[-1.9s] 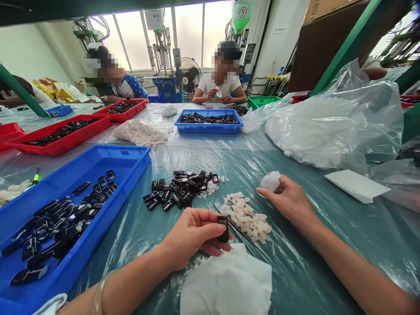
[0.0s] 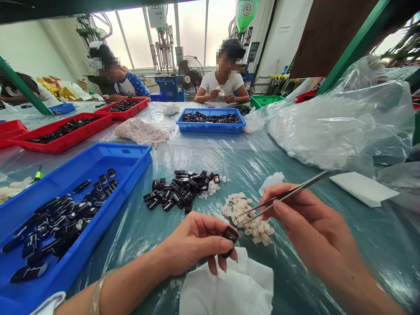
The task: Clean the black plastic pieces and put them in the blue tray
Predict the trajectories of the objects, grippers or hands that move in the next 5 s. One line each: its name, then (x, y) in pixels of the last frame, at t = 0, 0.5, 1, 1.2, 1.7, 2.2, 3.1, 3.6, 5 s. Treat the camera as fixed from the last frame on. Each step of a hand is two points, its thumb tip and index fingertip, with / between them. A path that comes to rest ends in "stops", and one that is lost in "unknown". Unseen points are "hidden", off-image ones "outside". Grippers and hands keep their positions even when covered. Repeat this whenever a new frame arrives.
black plastic shell piece: (228, 241) (229, 246) (230, 249) (230, 250) (228, 244) (225, 238) (234, 247) stops
metal tweezers: (282, 198) (287, 205) (284, 210) (283, 214) (307, 239) (299, 197) (264, 201) (263, 203) (253, 208)
small white insert: hidden hidden hidden hidden hidden (244, 220) (234, 228) (235, 232) hidden
left hand: (236, 243)/(241, 243) (235, 247)/(243, 247) (235, 249)/(244, 250) (234, 250)/(243, 255) (233, 240)/(236, 261) (232, 239)/(241, 241) (235, 266)/(247, 245) (236, 270)/(247, 255) (238, 271)/(246, 256)
right hand: (274, 199)/(269, 195) (265, 211)/(272, 205) (258, 221)/(266, 212) (255, 226)/(264, 216) (262, 237)/(274, 229) (271, 205)/(280, 197) (255, 206)/(256, 199) (253, 209)/(253, 202) (243, 214)/(243, 212)

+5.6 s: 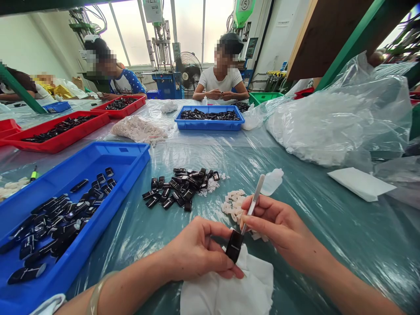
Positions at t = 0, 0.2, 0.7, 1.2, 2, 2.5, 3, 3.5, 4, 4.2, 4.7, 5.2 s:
black plastic shell piece: (234, 246) (234, 246) (235, 249) (238, 259) (231, 244) (229, 241) (228, 233) (229, 238) (230, 233) (230, 233) (234, 238) (235, 244)
small translucent squeeze bottle: (272, 182) (272, 182) (272, 182) (272, 182) (272, 182) (272, 182) (272, 182) (272, 182) (272, 182) (272, 182) (262, 197) (252, 216)
metal tweezers: (253, 204) (253, 204) (277, 186) hidden hidden hidden hidden hidden (252, 248) stops
small white insert: hidden hidden hidden (241, 241) (237, 237) (234, 234) (232, 226) hidden hidden hidden hidden hidden
left hand: (237, 267)/(245, 251) (237, 269)/(245, 252) (237, 268)/(247, 251) (241, 265)/(258, 260) (240, 255)/(248, 243) (235, 255)/(250, 250) (237, 249)/(248, 246) (239, 251)/(246, 254) (239, 249)/(243, 245) (240, 249)/(243, 243) (241, 258)/(247, 252) (241, 261)/(250, 259)
right hand: (242, 212)/(244, 210) (243, 212)/(243, 210) (264, 193)/(263, 185) (241, 238)/(246, 249) (245, 235)/(234, 231) (241, 238)/(230, 240) (239, 236)/(236, 234) (237, 237)/(239, 245) (267, 192)/(290, 174) (261, 182)/(283, 165) (262, 196)/(252, 182) (267, 205)/(244, 204)

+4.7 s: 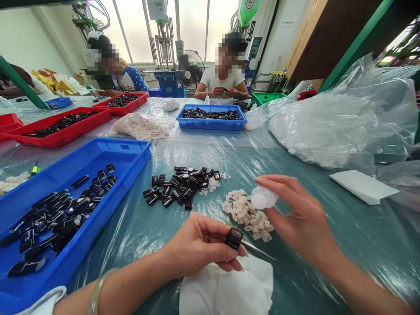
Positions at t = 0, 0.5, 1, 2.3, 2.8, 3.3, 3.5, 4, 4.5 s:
black plastic shell piece: (234, 238) (236, 244) (237, 244) (237, 246) (238, 248) stops
small translucent squeeze bottle: (264, 197) (254, 216) (255, 216) (257, 219) (258, 222) (259, 223) stops
left hand: (242, 258)/(248, 252) (241, 261)/(251, 259) (242, 262)/(252, 262) (246, 263)/(252, 263) (245, 265)/(253, 265) (243, 267)/(253, 266) (242, 267)/(252, 267) (242, 269)/(251, 269) (241, 270)/(251, 272)
right hand: (263, 196)/(254, 182) (268, 206)/(245, 203) (262, 205)/(244, 206) (265, 207)/(247, 210) (263, 209)/(246, 212) (266, 214)/(248, 216) (266, 215)/(247, 216) (266, 218)/(246, 216) (261, 215)/(245, 216)

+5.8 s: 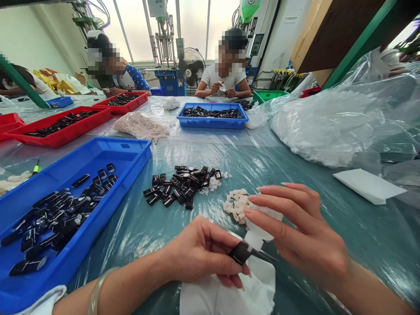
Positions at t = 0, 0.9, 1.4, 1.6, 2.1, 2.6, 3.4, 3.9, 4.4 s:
black plastic shell piece: (240, 253) (236, 250) (234, 246) (235, 247) (235, 248) (236, 253) (231, 244) stops
small translucent squeeze bottle: (261, 226) (281, 185) (263, 219) (261, 222) (265, 211) (281, 181) (277, 180) stops
left hand: (246, 270)/(254, 268) (246, 268)/(249, 257) (243, 267)/(246, 267) (243, 268)/(246, 268) (243, 268)/(248, 260) (244, 272)/(251, 259) (242, 264)/(243, 253) (246, 260)/(246, 246) (245, 262)/(247, 247)
right hand: (268, 212)/(249, 216) (275, 186)/(270, 173) (272, 207)/(250, 209) (268, 212)/(247, 213) (270, 203)/(254, 196) (267, 182)/(273, 174) (297, 181)/(309, 159) unknown

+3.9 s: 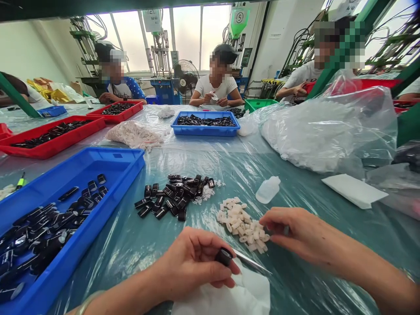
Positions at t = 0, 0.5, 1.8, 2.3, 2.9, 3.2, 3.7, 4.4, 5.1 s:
black plastic shell piece: (224, 257) (224, 258) (222, 249) (224, 250) (225, 252) (225, 255) (226, 256) (224, 264) (225, 267)
small off-white oval cap: hidden hidden (234, 241) (230, 240) (228, 238) (229, 239) (229, 244) (229, 245) (228, 248)
left hand: (238, 276)/(237, 260) (237, 278)/(239, 261) (236, 266)/(236, 252) (237, 272)/(240, 264) (237, 272)/(241, 265) (239, 274)/(242, 265) (240, 277)/(243, 265) (241, 280)/(246, 264) (239, 285)/(246, 271)

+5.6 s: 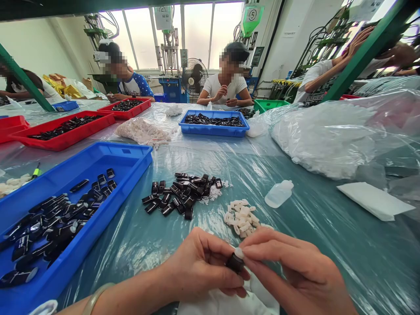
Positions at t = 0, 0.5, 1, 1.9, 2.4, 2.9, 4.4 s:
black plastic shell piece: (235, 262) (234, 262) (233, 260) (231, 263) (232, 261) (230, 260) (231, 254)
left hand: (248, 285)/(254, 275) (248, 284)/(252, 276) (247, 281)/(251, 276) (243, 284)/(248, 284) (243, 282)/(249, 282) (243, 280)/(248, 283) (244, 278)/(246, 267)
right hand: (249, 261)/(243, 267) (247, 257)/(240, 265) (248, 257)/(238, 264) (247, 259)/(236, 273) (246, 257)/(232, 264) (244, 255)/(223, 261) (246, 250)/(238, 242)

